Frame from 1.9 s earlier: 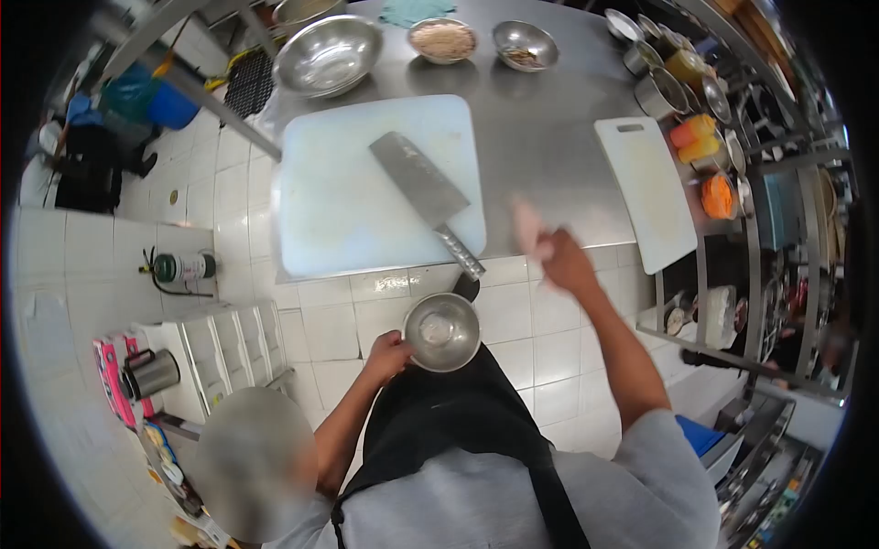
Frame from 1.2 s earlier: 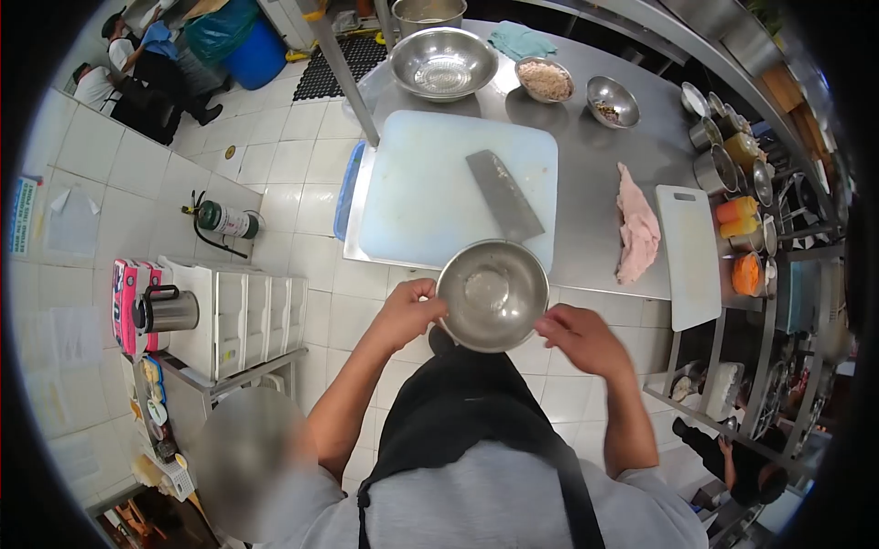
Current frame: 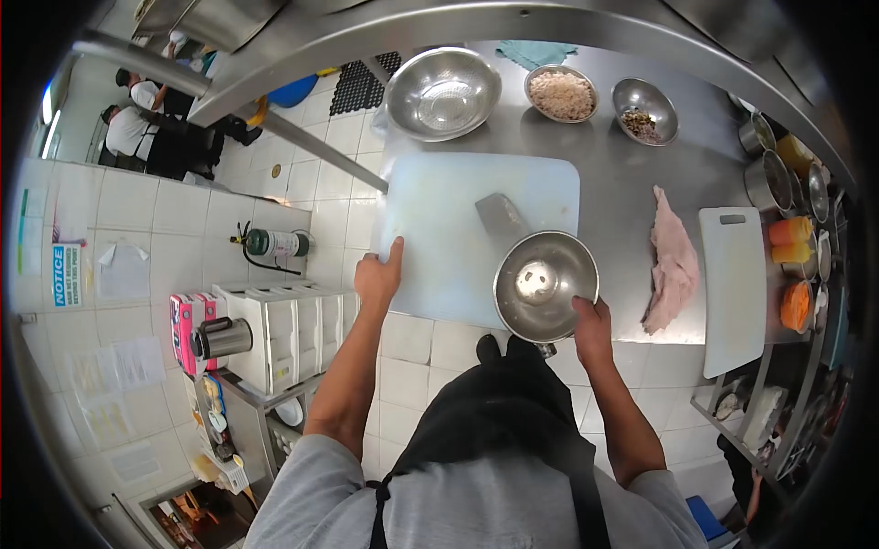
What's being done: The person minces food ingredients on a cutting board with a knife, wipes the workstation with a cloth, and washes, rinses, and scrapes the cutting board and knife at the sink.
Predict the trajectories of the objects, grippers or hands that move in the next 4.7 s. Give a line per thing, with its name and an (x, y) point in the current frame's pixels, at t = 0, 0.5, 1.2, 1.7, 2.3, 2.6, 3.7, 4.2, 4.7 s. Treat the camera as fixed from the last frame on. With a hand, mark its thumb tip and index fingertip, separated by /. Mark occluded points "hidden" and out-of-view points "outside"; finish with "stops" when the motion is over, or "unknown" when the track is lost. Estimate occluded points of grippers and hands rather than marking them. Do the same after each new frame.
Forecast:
large pale blue cutting board: (478, 236) (474, 242) (480, 239) (531, 247) (583, 245) (583, 245) (596, 240) stops
steel cleaver: (504, 220) (504, 220) (536, 247) (582, 240) (624, 233) (623, 234) (635, 234) (641, 234) (645, 239)
small empty steel bowl: (545, 285) (566, 289) (537, 334) (615, 331) (637, 319) (624, 322) (612, 320) (611, 314) (603, 312)
white towel: hidden hidden hidden (363, 275) (363, 275) (423, 258) (439, 239) stops
left hand: (400, 241)/(375, 261) (392, 249)/(390, 260) (408, 270)/(387, 256) (477, 290)/(484, 275) (486, 271)/(478, 278) (405, 209)/(398, 212) (515, 212)/(493, 199) (526, 195)/(488, 198) (528, 219)/(490, 203)
right hand: (579, 298)/(572, 288) (590, 306)/(582, 304) (568, 323)/(572, 308) (622, 303)/(614, 297) (650, 293)/(643, 285) (641, 295)/(636, 287) stops

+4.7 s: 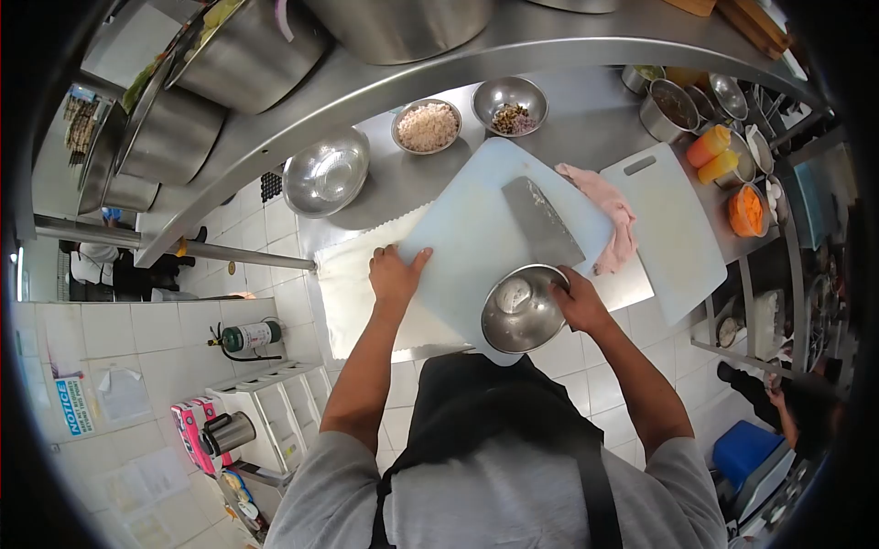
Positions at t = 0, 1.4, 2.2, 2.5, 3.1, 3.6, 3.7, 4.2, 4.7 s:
large pale blue cutting board: (501, 247) (484, 245) (491, 259) (465, 271) (275, 412) (203, 375) (198, 359) (168, 283) (153, 191)
steel cleaver: (544, 226) (537, 224) (545, 222) (531, 228) (269, 385) (225, 335) (225, 308) (193, 211) (186, 140)
small empty steel bowl: (525, 309) (526, 309) (544, 301) (554, 303) (331, 434) (265, 373) (260, 345) (207, 243) (195, 165)
left hand: (428, 252)/(395, 249) (412, 243)/(405, 243) (442, 305)/(457, 292) (420, 315)/(434, 291) (261, 444)/(268, 419) (207, 416)/(207, 397) (199, 400)/(200, 383) (163, 318)/(168, 307) (147, 219)/(154, 213)
right hand: (552, 285)/(554, 271) (545, 287)/(546, 271) (559, 283)/(558, 273) (565, 300)/(562, 292) (307, 439)/(313, 429) (247, 374)/(251, 369) (243, 345)/(249, 340) (196, 238)/(204, 239) (184, 161)/(192, 161)

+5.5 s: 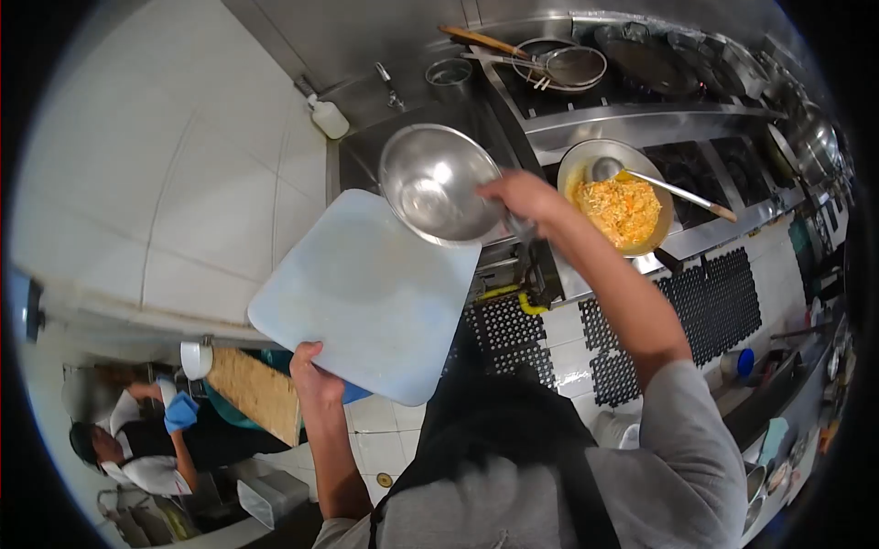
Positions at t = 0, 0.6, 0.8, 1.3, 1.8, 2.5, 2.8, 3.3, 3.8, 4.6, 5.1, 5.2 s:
large pale blue cutting board: (368, 295) (356, 224) (362, 225) (362, 201) (366, 180) (398, 180) (395, 181) (390, 177) (392, 183) (380, 189) (384, 182) (382, 176)
steel cleaver: (519, 226) (460, 149) (451, 159) (431, 182) (443, 226) hidden hidden hidden hidden hidden hidden hidden
small empty steel bowl: (439, 184) (451, 188) (467, 200) (473, 191) stops
green scouring pad: hidden (452, 78) (452, 78) (452, 78) (452, 78) (452, 78) (467, 77) (425, 112) (367, 166) (408, 197) (464, 238) (455, 234)
left hand: (316, 345)/(316, 315) (313, 257)/(320, 249) (320, 252)/(327, 247) (334, 216)/(334, 218) (346, 185)/(349, 190) (379, 182)/(382, 182) (381, 182)/(384, 183) (375, 178)/(383, 177) (366, 181)/(382, 179) (371, 192)/(370, 189) (379, 183)/(378, 180) (383, 173)/(380, 168)
right hand: (477, 189)/(478, 197) (472, 170)/(473, 172) (476, 183)/(482, 179) (447, 204)/(444, 200) (454, 252)/(449, 251) (442, 77)/(449, 64) (466, 80)/(472, 74) (424, 117)/(426, 99) (364, 170)/(368, 163) (409, 197)/(406, 187) (457, 234)/(463, 233) (444, 241)/(446, 235)

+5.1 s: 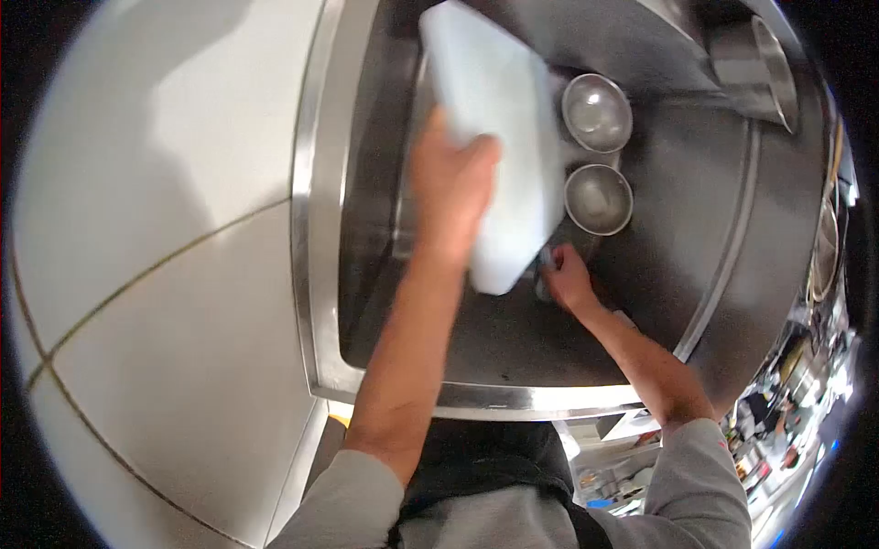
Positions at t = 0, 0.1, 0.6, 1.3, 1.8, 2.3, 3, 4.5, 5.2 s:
large pale blue cutting board: (501, 144) (513, 135) (551, 112) (542, 114) (540, 118) (550, 110) (579, 135) (591, 151) (600, 154)
green scouring pad: (547, 268) (537, 248) (486, 153) (521, 214) (500, 208) (480, 213) (778, 61) hidden hidden
left hand: (487, 143)/(482, 114) (525, 135)/(513, 97) (594, 144)/(537, 81) (585, 144)/(534, 87) (583, 140)/(536, 87) (594, 138)/(548, 81) (582, 135)/(563, 71) (587, 100)/(566, 71) (615, 116)/(574, 70)
right hand: (544, 264)/(550, 258) (522, 270)/(528, 253) (490, 175)/(491, 155) (508, 233)/(520, 203) (513, 228)/(508, 208) (493, 228)/(486, 213) unknown

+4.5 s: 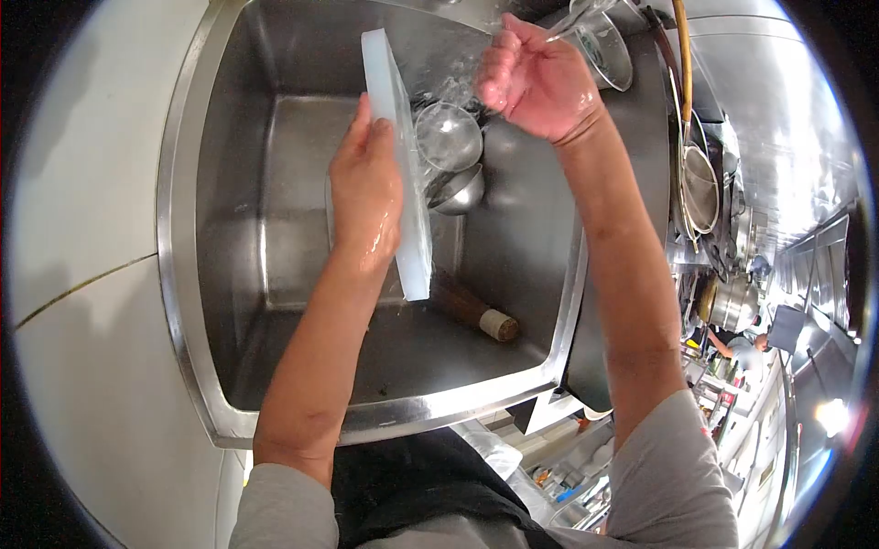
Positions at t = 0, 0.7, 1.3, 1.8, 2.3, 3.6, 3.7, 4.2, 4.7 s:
large pale blue cutting board: (401, 167) (407, 167) (405, 160) (399, 157) (454, 142) (318, 295) (313, 300) (316, 306) (310, 323)
steel cleaver: (330, 209) (330, 209) (330, 209) (346, 227) (477, 330) (487, 14) (489, 35) outside (474, 144)
left hand: (386, 123)/(373, 103) (411, 129)/(379, 100) (452, 146)/(390, 92) (456, 155)/(408, 89) (491, 124)/(442, 67) (305, 348)/(298, 315) (303, 356)/(296, 324) (305, 363)/(300, 331) (302, 379)/(297, 344)
right hand: (508, 23)/(486, 43) (488, 60)/(474, 56) (396, 334)/(394, 316) (367, 285)/(377, 273) (489, 349)/(477, 362) (523, 118)/(530, 104) (536, 144)/(546, 113) (520, 60)/(521, 56) (475, 207)/(465, 222)

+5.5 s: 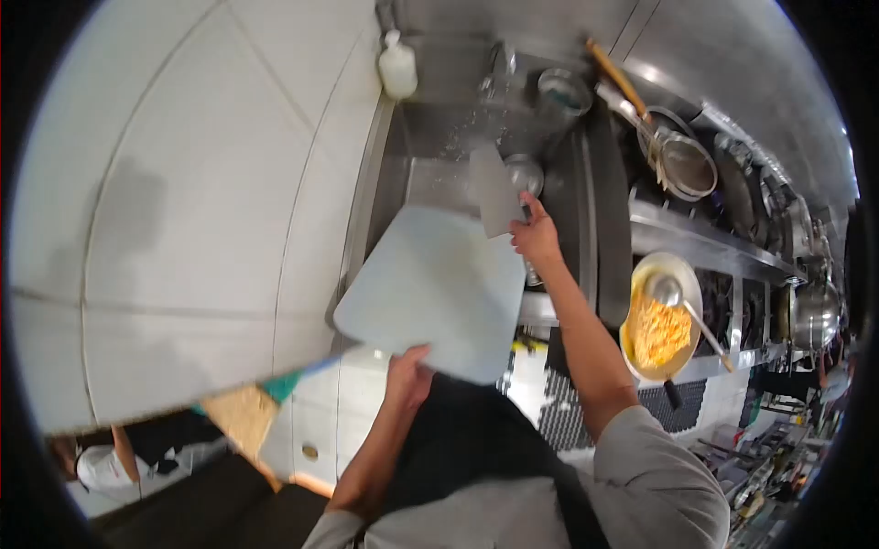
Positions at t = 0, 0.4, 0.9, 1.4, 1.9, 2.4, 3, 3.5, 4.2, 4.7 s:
large pale blue cutting board: (435, 292) (459, 298) stops
steel cleaver: (494, 192) (487, 265) (486, 322) (499, 407) (505, 310) (500, 237) (521, 238) (545, 314) (537, 255) (525, 328)
left hand: (428, 346)/(430, 333) (454, 376)/(461, 362) (457, 389)/(457, 375) stops
right hand: (510, 226)/(519, 203) (510, 307)/(508, 268) (518, 360)/(502, 320) (535, 438)/(518, 397) (536, 342)/(522, 305) (524, 271)/(518, 240) (540, 277)/(535, 246) (567, 347)/(557, 306) (554, 286)/(546, 249) (555, 363)/(538, 319)

